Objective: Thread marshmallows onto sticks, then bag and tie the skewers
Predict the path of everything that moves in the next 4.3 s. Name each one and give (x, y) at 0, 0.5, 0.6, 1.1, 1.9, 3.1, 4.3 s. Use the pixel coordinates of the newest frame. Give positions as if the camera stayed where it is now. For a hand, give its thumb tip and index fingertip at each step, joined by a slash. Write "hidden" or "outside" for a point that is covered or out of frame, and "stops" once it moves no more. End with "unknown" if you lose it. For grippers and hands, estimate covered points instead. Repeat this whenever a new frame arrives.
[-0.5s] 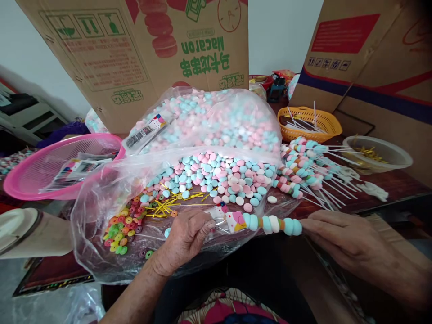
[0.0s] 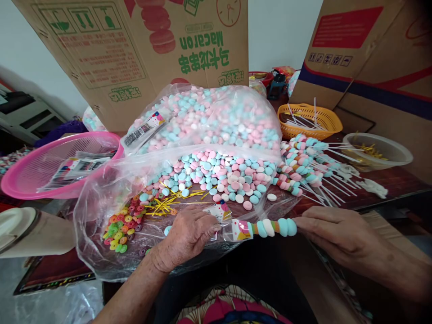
pastel marshmallow skewer: (266, 229) (252, 235) (243, 238) (239, 242) (225, 241) (209, 242) (171, 295)
small clear printed wrapper bag: (229, 231) (231, 238) (231, 238) (227, 239) (221, 239) (213, 240) (172, 292)
left hand: (215, 228)/(216, 231) (242, 263)/(233, 239) (246, 262)/(234, 243) (247, 262)/(247, 227) (221, 250)/(216, 240) (209, 257)/(218, 251) unknown
right hand: (309, 229)/(288, 227) (285, 234)/(277, 239) (278, 236)/(271, 244) (263, 238)/(259, 247) (264, 243)/(260, 251) (234, 221)/(241, 233) (201, 250)/(186, 246)

